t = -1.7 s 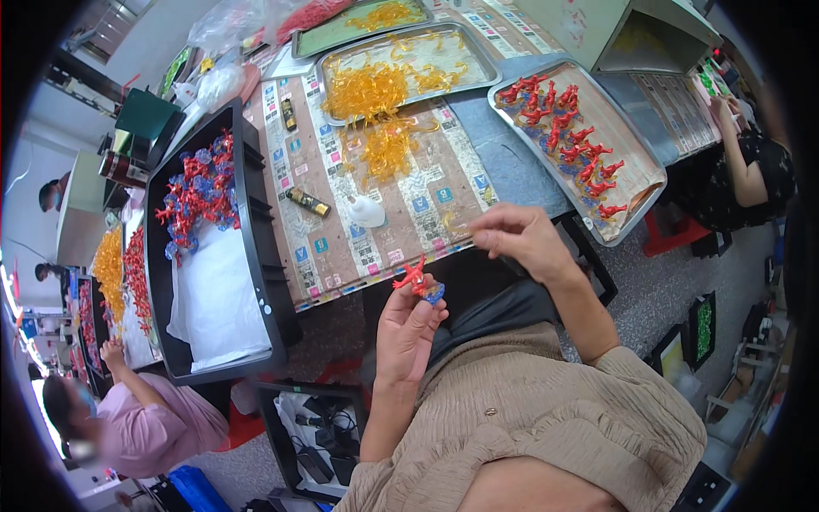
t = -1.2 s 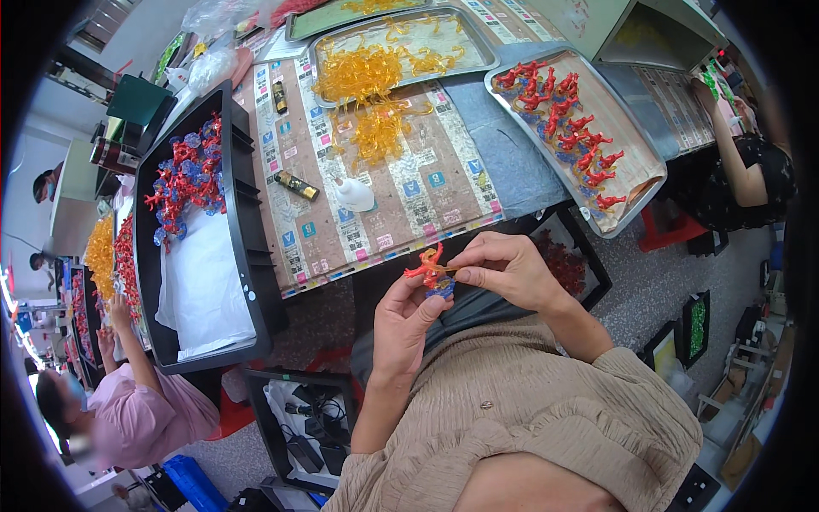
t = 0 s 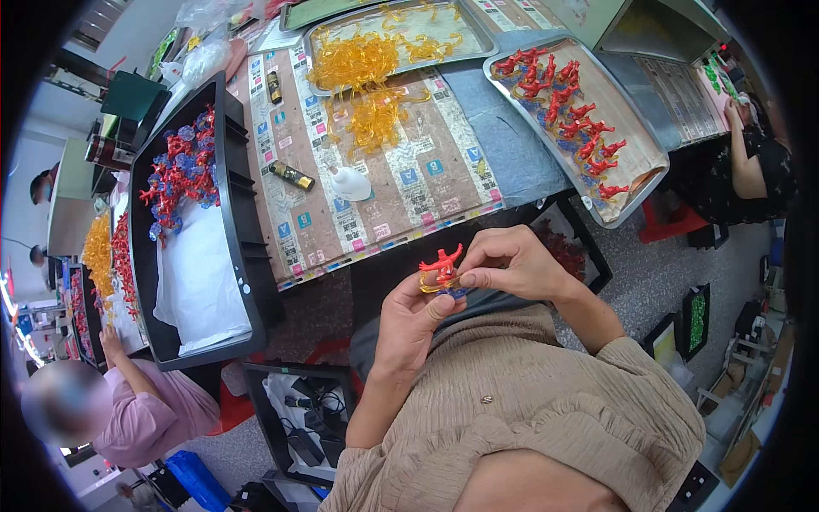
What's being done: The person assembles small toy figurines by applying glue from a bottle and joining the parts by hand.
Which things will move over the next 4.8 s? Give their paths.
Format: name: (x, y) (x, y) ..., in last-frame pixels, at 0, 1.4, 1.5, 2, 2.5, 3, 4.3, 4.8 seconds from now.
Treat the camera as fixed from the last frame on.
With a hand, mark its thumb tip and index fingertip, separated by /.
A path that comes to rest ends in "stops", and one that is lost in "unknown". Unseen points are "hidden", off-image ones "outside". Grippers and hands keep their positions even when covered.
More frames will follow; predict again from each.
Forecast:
red figurine with blue base: (444, 269) (455, 279) (455, 280) (461, 286) (460, 282) (448, 269) (452, 225) (459, 225)
translucent yellow plastic piece: (434, 283) (443, 295) (443, 296) (448, 304) (446, 297) (427, 277) (461, 232) (467, 227)
left hand: (450, 297)/(447, 269) (469, 315)/(458, 281) (470, 314)/(462, 283) (474, 321)/(468, 290) (472, 312)/(470, 287) (444, 283)/(452, 271) (451, 245)/(446, 227) (454, 243)/(451, 234)

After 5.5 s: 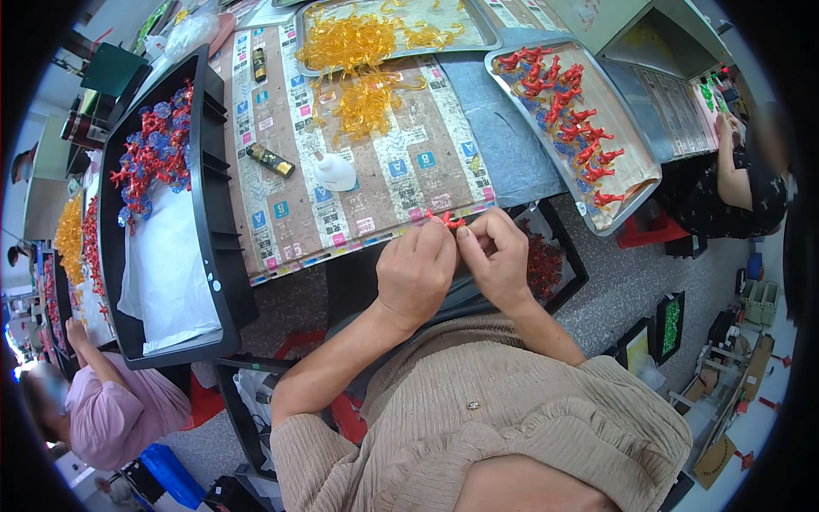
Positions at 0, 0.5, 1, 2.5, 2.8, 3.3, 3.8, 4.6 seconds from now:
red figurine with blue base: (448, 224) (453, 247) (454, 248) (634, 181) (611, 173) (613, 181) stops
translucent yellow plastic piece: (457, 246) (457, 262) (457, 265) hidden hidden hidden hidden hidden
left hand: (447, 246)/(443, 233) (454, 269)/(444, 242) (456, 274)/(448, 247) (450, 288)/(455, 257) (337, 349)/(336, 314) (155, 278)/(154, 263) (204, 225)/(205, 212) (193, 281)/(197, 268)
right hand: (461, 229)/(471, 236) (468, 271)/(428, 245) (465, 274)/(431, 253) (639, 190)/(638, 181) (625, 175)/(622, 168) (647, 194)/(643, 180) (580, 213)/(574, 203) (488, 238)/(479, 230)

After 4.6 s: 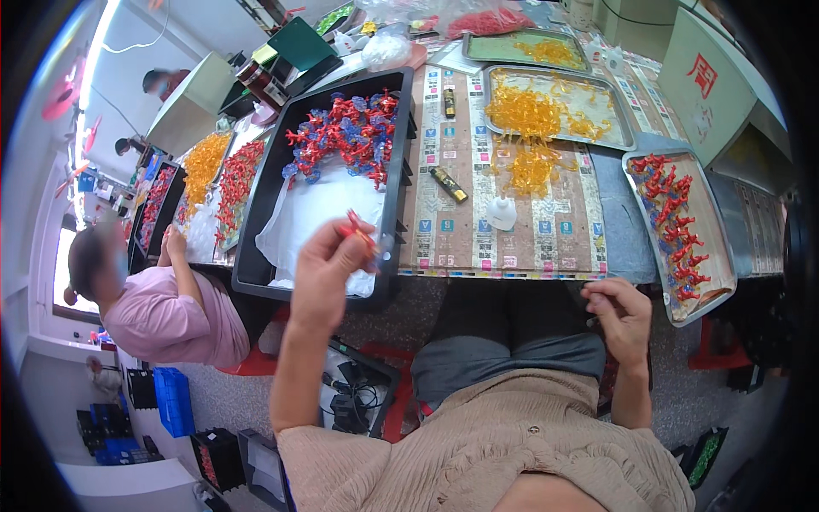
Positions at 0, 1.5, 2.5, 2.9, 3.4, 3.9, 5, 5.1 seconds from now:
red figurine with blue base: (363, 238) (472, 294) (494, 297) (501, 297) (500, 297) (498, 297) (515, 296) (514, 296)
white glue bottle: (502, 214) (505, 218) (580, 313) (578, 318) stops
left hand: (367, 243)/(371, 236) (479, 309)/(479, 287) (507, 314)/(497, 284) (514, 320)/(502, 288) (512, 317)/(504, 292) (510, 318)/(502, 293) (517, 319)/(517, 305) (518, 319)/(516, 306)
right hand: (593, 297)/(588, 288) (501, 232)/(512, 199) (560, 332)/(584, 302) (560, 336)/(582, 306) unknown

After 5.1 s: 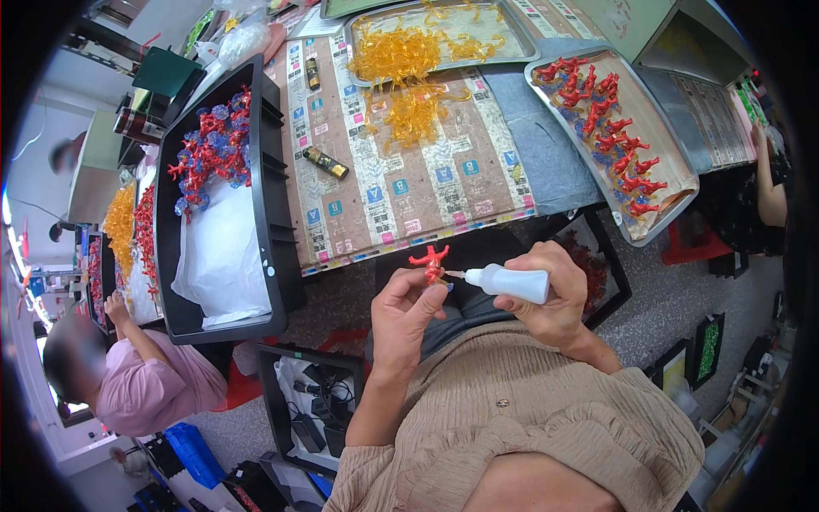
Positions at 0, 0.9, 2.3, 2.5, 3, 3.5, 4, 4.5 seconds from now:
red figurine with blue base: (433, 262) (430, 271) (416, 276) (415, 280) (420, 278) (426, 275) (447, 269) (462, 266)
white glue bottle: (511, 282) (507, 281) (410, 190) stops
translucent yellow plastic piece: hidden hidden hidden hidden (447, 121) (474, 181) (465, 283) (479, 265)
left hand: (444, 288)/(440, 273) (441, 293)/(422, 271) (423, 301)/(413, 273) (421, 305)/(413, 277) unknown
right hand: (492, 305)/(511, 264) (491, 301)/(509, 265) (467, 103)/(457, 90) (472, 117)/(465, 109) (468, 135)/(461, 125) (486, 171)/(479, 170) (483, 281)/(480, 272) (499, 280)/(493, 267)

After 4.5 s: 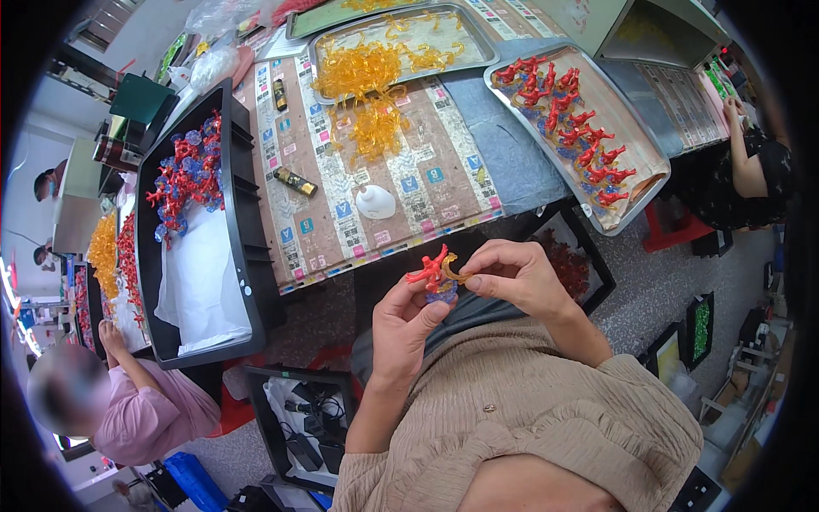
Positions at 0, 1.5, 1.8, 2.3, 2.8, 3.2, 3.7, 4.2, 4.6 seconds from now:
red figurine with blue base: (434, 273) (452, 282) (454, 283) (454, 284) (453, 282) (452, 288) (447, 288) (442, 261) (450, 252)
translucent yellow plastic piece: (450, 270) (445, 297) (445, 301) (443, 298) (437, 291) (437, 296) (432, 297) (446, 273) (457, 264)
left hand: (449, 308)/(440, 274) (462, 317)/(453, 283) (464, 318)/(454, 284) (466, 313)/(457, 287) (461, 301)/(454, 286) (462, 306)/(453, 284) (458, 303)/(453, 285) (445, 282)/(436, 256) (450, 272)/(440, 244)
right hand: (471, 283)/(464, 271) (475, 300)/(473, 288) (474, 303)/(475, 291) (471, 301)/(475, 291) (465, 304)/(468, 293) (464, 304)/(468, 293) (462, 303)/(463, 293) (448, 287)/(456, 277) (458, 273)/(468, 268)

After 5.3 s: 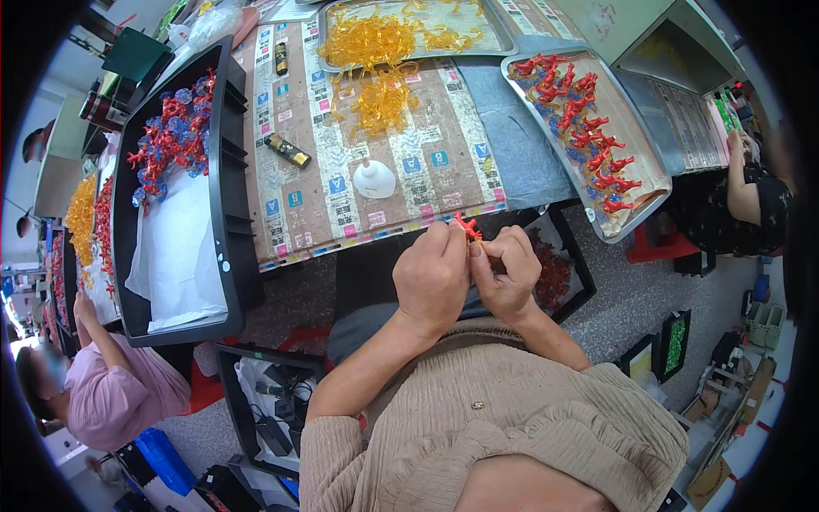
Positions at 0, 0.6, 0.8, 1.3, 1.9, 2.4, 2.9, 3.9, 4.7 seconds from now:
red figurine with blue base: (468, 230) (465, 226) (470, 240) (470, 249) (461, 249) (451, 238) (458, 242) (655, 186) (636, 173)
translucent yellow plastic piece: (476, 239) (471, 238) (473, 255) (471, 266) (462, 266) (440, 251) (444, 252) (647, 187) hidden
left hand: (464, 248)/(461, 233) (463, 243)/(456, 226) (465, 259)/(462, 230) (470, 272)/(461, 240) (465, 267)/(456, 238) (460, 265)/(456, 238) (452, 266)/(463, 242) (360, 310)/(361, 277) (175, 223)/(173, 209)
right hand: (473, 245)/(483, 250) (469, 247)/(479, 246) (472, 262)/(460, 231) (479, 280)/(450, 247) (469, 278)/(447, 246) (477, 259)/(470, 245) (482, 259)/(481, 261) (669, 190)/(669, 182) (663, 207)/(664, 191)

